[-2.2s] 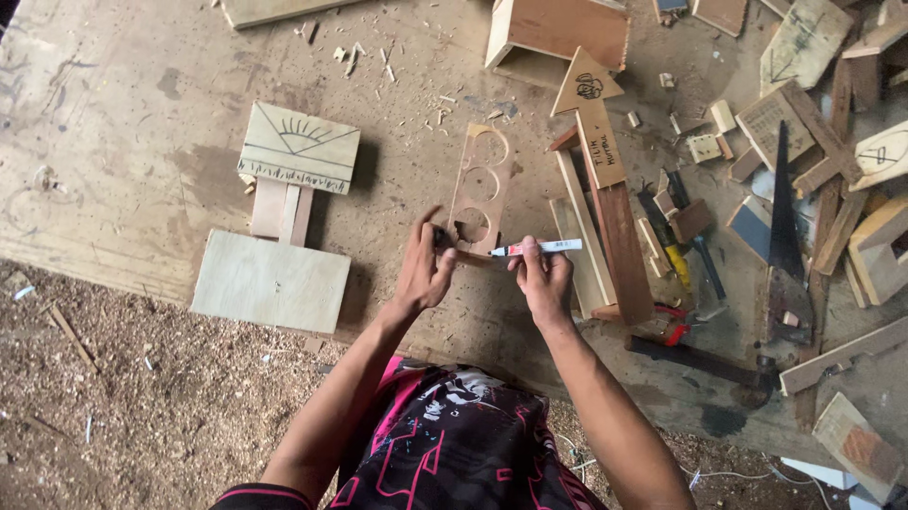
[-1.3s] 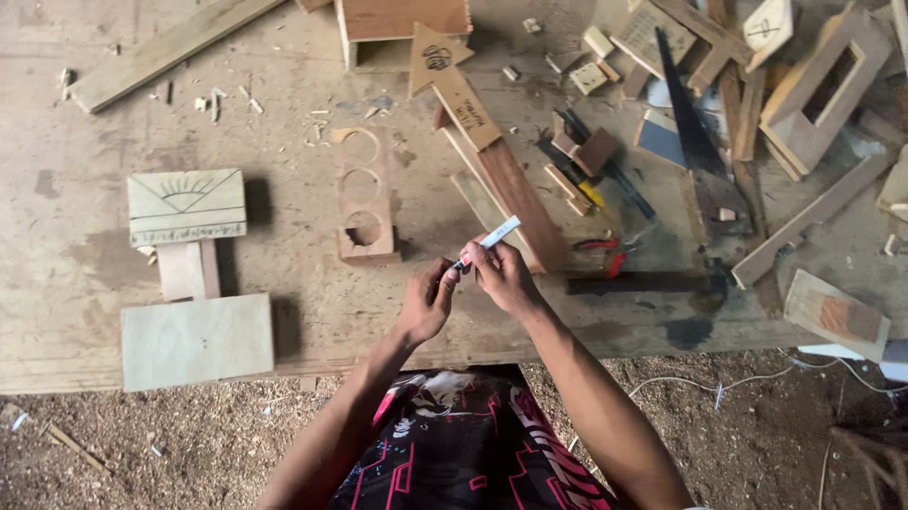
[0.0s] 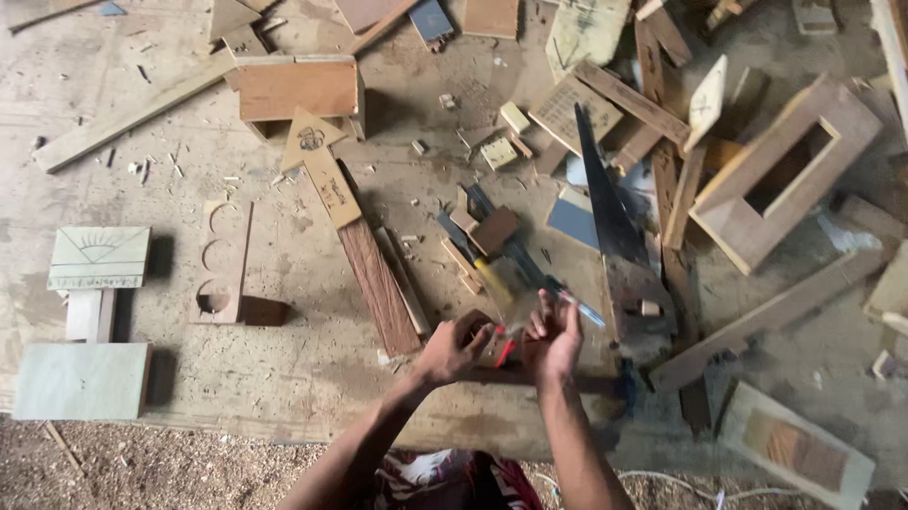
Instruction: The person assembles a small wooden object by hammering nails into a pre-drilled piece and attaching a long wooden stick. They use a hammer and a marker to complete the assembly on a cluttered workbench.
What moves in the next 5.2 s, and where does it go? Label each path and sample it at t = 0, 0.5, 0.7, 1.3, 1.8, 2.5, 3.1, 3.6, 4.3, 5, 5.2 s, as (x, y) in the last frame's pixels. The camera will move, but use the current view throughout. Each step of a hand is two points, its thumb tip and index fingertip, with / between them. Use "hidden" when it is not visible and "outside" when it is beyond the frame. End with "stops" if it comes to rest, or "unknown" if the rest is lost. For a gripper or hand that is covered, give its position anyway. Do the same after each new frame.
white marker pen: (580, 307) (578, 275) stops
long thin wooden stick: (386, 24) (386, 24) (386, 24) (436, 88) (377, 151) (205, 191) (244, 271) (226, 264) (217, 264) (360, 319) (364, 326)
clear plastic bag of nails: hidden hidden hidden hidden hidden (482, 354) (482, 354) (482, 354) (519, 349) (511, 307) (517, 306)
left hand: (491, 325)/(489, 323) (444, 82)/(434, 83) (402, 45)/(374, 7) (442, 104)/(446, 91) (440, 210)/(434, 173) outside (249, 279)/(242, 271) (238, 276)/(227, 266) (224, 276)/(220, 274) (343, 352)/(332, 335) (346, 355)/(335, 337)
right hand: (573, 300)/(557, 288) (467, 103)/(445, 92) (445, 100)/(429, 89) (478, 145)/(489, 105) (443, 231)/(457, 215) (268, 318)/(290, 317) (252, 318)/(246, 299) (361, 361)/(362, 354) (494, 361)/(504, 365) (466, 295)/(481, 271) (471, 293)/(481, 272)

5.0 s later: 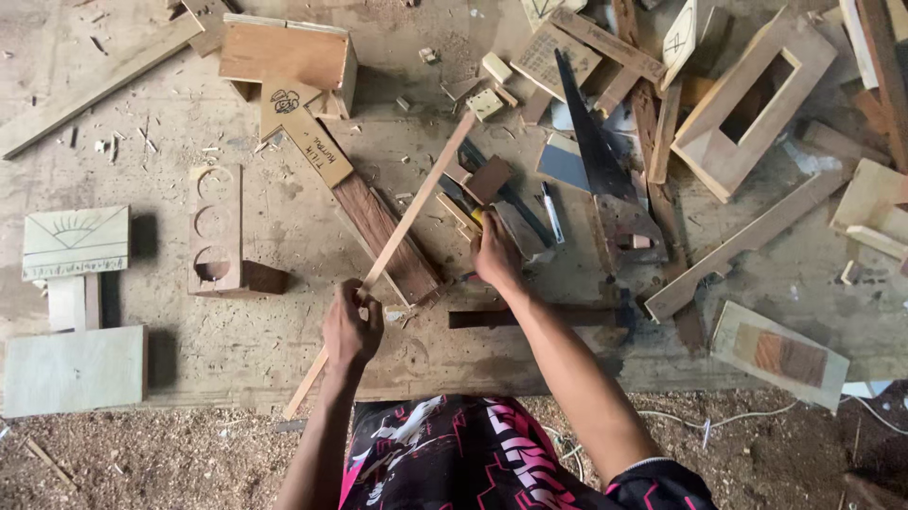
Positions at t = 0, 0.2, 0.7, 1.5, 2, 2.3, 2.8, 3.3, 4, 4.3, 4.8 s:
long thin wooden stick: (380, 265) (385, 270) (382, 260) (384, 262) (388, 261) (384, 261) (371, 268) (373, 255) (311, 211) (198, 216) (179, 188)
clear plastic bag of nails: (521, 234) (526, 232) (547, 211) (563, 207) (568, 220) (584, 227) stops
left hand: (370, 299)/(357, 284) (374, 300)/(360, 284) (377, 293)/(368, 283) (378, 291)/(370, 285) (378, 290)/(374, 283) (375, 294)/(369, 287) (364, 299)/(357, 292) (363, 297)/(360, 291) (321, 273)/(326, 284) (265, 251)/(208, 259) (242, 265)/(208, 255)
right hand: (476, 234)/(486, 209) (480, 231)/(486, 210) (514, 232)/(519, 228) (568, 225)/(601, 216) (573, 227)/(584, 217) (523, 201)/(535, 199) (516, 201)/(518, 200) (512, 213)/(516, 205) (540, 273)/(535, 283) (498, 278)/(494, 288) (399, 300)/(395, 306)

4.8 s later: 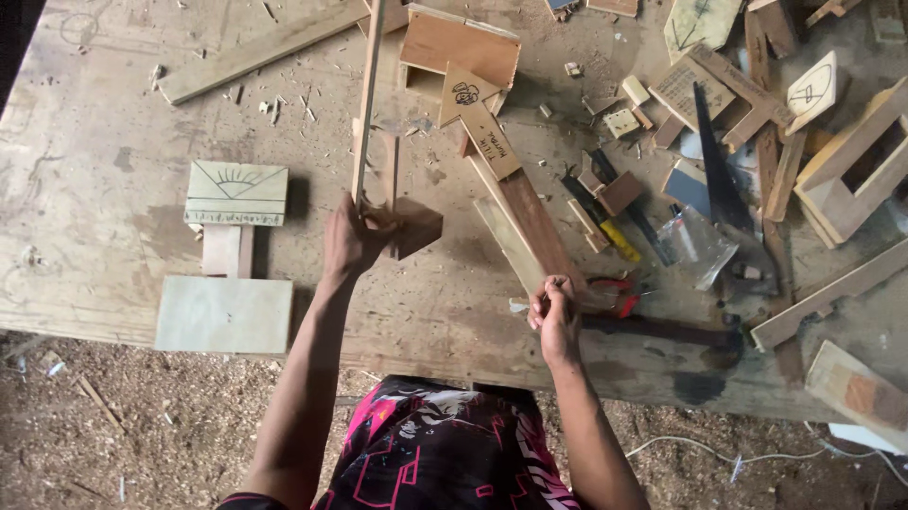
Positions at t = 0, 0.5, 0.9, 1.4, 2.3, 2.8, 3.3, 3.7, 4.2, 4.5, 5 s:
wooden piece with three round holes: (379, 191) (375, 216) (333, 240) (333, 240) (358, 260) (371, 254) stops
long thin wooden stick: (362, 142) (359, 141) (169, 168) (354, 173) (489, 143) (408, 131) (313, 202) (306, 227) (245, 235) (261, 243) (251, 239)
left hand: (397, 226)/(366, 211) (389, 234)/(353, 193) (243, 255)/(271, 237) (378, 249)/(384, 254) (420, 287)/(395, 220) (410, 294)/(392, 211) (401, 277)/(402, 284) (355, 249)/(370, 251) (317, 248)/(332, 251) (298, 247)/(318, 251) (316, 250)/(331, 250)
right hand: (552, 283)/(546, 288) (488, 297)/(485, 306) (471, 295)/(467, 302) (446, 299)/(439, 307) (503, 304)/(500, 304) (481, 280)/(480, 283) (442, 289)/(446, 285) (452, 264)/(457, 261) (450, 248)/(456, 247) (448, 239)/(453, 239) (441, 240)/(448, 236)

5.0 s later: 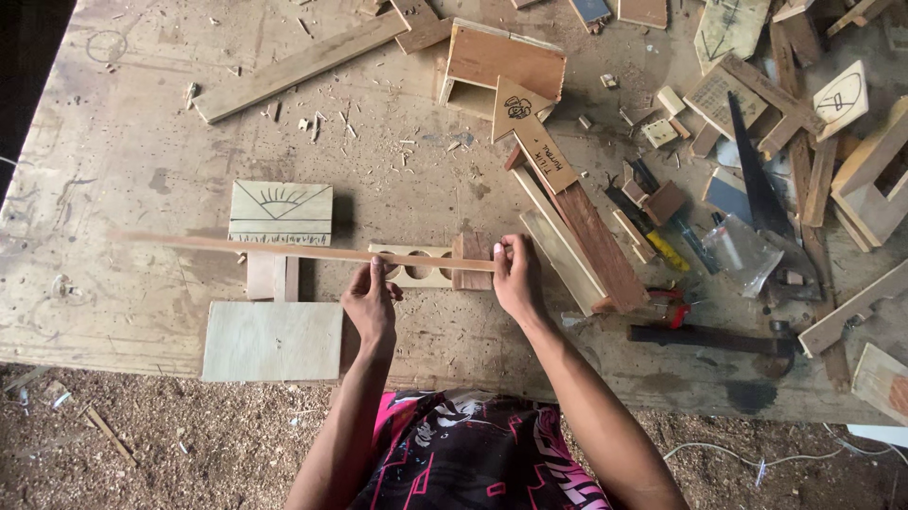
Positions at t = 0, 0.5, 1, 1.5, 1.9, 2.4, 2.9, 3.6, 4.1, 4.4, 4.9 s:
wooden piece with three round holes: (431, 265) (431, 265) (435, 262) (443, 266) (447, 259) (464, 256) (499, 326) (465, 361) (477, 357) stops
long thin wooden stick: (309, 251) (307, 226) (317, 195) (301, 250) (351, 254) (342, 294) (424, 256) (457, 209) (463, 214) (466, 217) (468, 222)
left hand: (375, 260)/(386, 260) (466, 299)/(441, 261) (454, 280)/(449, 264) (434, 258)/(462, 237) (471, 261)/(453, 240) (495, 260)/(466, 270) (531, 324)/(500, 298) (548, 304)/(510, 293) (497, 339)/(488, 301) (494, 351)/(491, 312) (501, 358)/(504, 308)
right hand: (497, 247)/(502, 243) (499, 247)/(503, 247) (500, 245)/(506, 243) (529, 256)/(533, 255) (523, 296)/(523, 291) (521, 298)/(521, 293) (528, 341)/(516, 308) (480, 355)/(484, 342) (497, 342)/(499, 342) (503, 324)/(501, 321) (574, 253)/(623, 224)

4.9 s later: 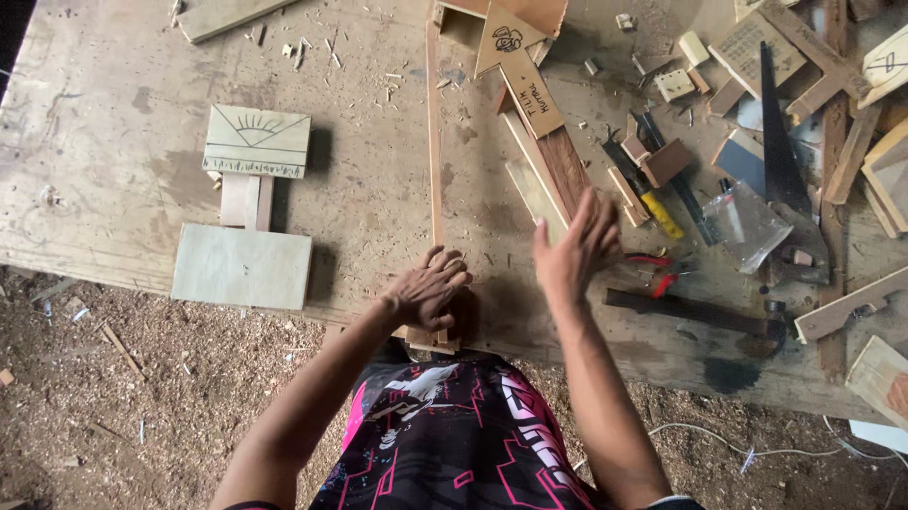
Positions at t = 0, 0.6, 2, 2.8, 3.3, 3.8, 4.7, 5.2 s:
wooden piece with three round holes: (437, 323) (435, 302) (443, 304) (429, 290) (429, 290) (429, 290) (408, 284) (407, 284)
long thin wooden stick: (436, 177) (440, 165) (458, 190) (455, 172) (455, 172) (455, 172) (423, 174) (423, 166)
claw hammer with wooden handle: (695, 313) (695, 313) (695, 313) (695, 313) (728, 288) (772, 292) (436, 356) (425, 359)
wooden arrow sign with base: (548, 139) (581, 119) (594, 92) stops
left hand: (454, 321)/(466, 271) (447, 300)/(431, 236) (448, 282)/(450, 240) (501, 272)/(497, 270) (512, 243)/(500, 248) (436, 255)/(439, 248) (390, 315)/(399, 305) (391, 316)/(404, 307)
right hand: (542, 219)/(594, 190) (568, 193)/(611, 168) (450, 266)/(458, 253) (654, 286)/(638, 286) (709, 260)/(678, 267) (702, 286)/(705, 289) (470, 341)/(480, 344) (465, 346)/(474, 345)

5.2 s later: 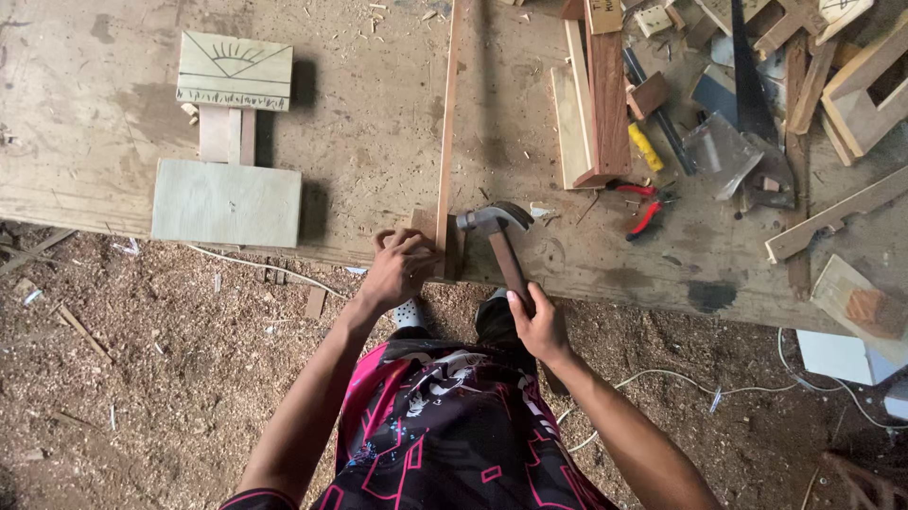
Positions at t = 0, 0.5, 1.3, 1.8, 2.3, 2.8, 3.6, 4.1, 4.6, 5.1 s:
claw hammer with wooden handle: (515, 280) (510, 282) (498, 268) (495, 263) (489, 269) (493, 267) (506, 300) (512, 293) (503, 305) (504, 305)
left hand: (428, 273)/(441, 263) (435, 266)/(445, 259) (436, 266)/(446, 255) (439, 266)/(445, 253) (440, 264)/(445, 251) (435, 261)/(445, 251) (433, 256)/(441, 246) (432, 257)/(443, 247) (437, 263)/(440, 247) (442, 285)/(441, 249)
right hand: (511, 293)/(517, 292) (506, 297)/(513, 297) (496, 276)/(504, 276) (489, 268)/(499, 264) (483, 275)/(492, 269) (484, 273)/(494, 269) (511, 315)/(520, 302) (514, 311)/(522, 306) (508, 316)/(514, 307) (510, 314)/(516, 310)

